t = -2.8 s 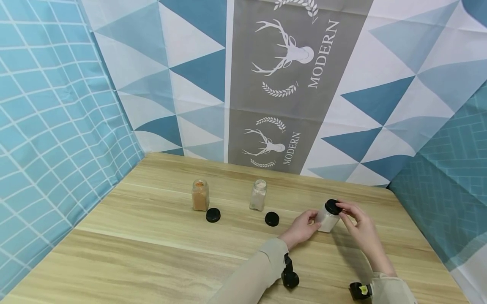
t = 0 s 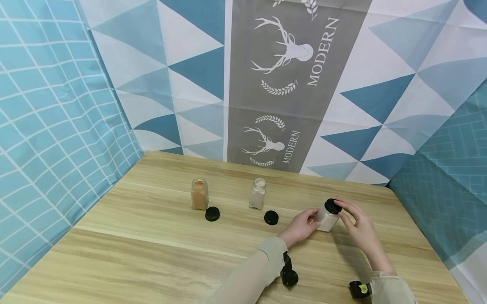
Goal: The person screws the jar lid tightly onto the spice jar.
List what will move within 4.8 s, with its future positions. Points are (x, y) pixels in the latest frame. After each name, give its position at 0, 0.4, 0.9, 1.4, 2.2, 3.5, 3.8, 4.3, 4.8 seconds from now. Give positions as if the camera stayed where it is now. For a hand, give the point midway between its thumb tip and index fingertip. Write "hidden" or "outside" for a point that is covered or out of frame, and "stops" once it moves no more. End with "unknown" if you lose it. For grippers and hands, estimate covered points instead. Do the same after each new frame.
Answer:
left hand: (318, 218) (319, 219) (318, 219) (319, 219) (319, 218) (318, 217) (315, 215) (309, 209) (304, 204)
right hand: (335, 209) (334, 209) (334, 209) (335, 209) (336, 211) (329, 206) (326, 203) (323, 199) (316, 200)

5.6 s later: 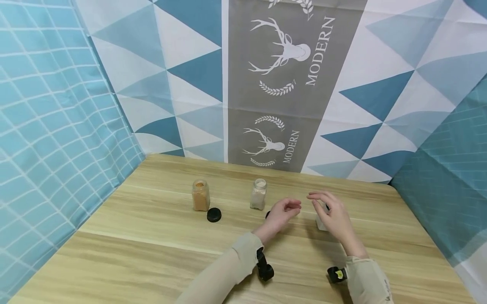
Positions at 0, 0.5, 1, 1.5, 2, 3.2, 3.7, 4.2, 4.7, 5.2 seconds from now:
small black jar lid: (268, 215) (268, 215) (268, 215) (268, 215) (268, 215) (271, 216) (272, 214) (277, 196) (274, 183) (269, 178)
left hand: (297, 207) (289, 211) (279, 213) (263, 206) (251, 199) (249, 193) stops
right hand: (307, 201) (304, 202) (296, 203) (282, 206) (275, 212) (265, 215) (267, 216) (274, 197) (273, 185) (269, 180)

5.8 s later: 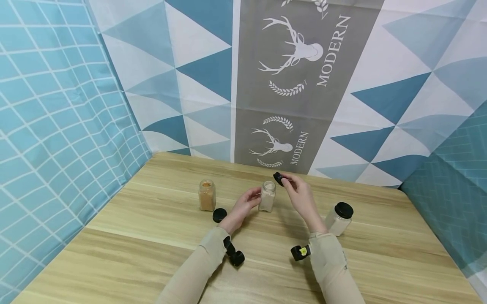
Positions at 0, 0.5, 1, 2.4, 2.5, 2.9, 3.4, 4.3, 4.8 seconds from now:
small black jar lid: (279, 178) (276, 178) (271, 180) (269, 185) stops
right hand: (278, 177) (275, 178) (269, 181) (265, 187) (265, 187) (269, 186) stops

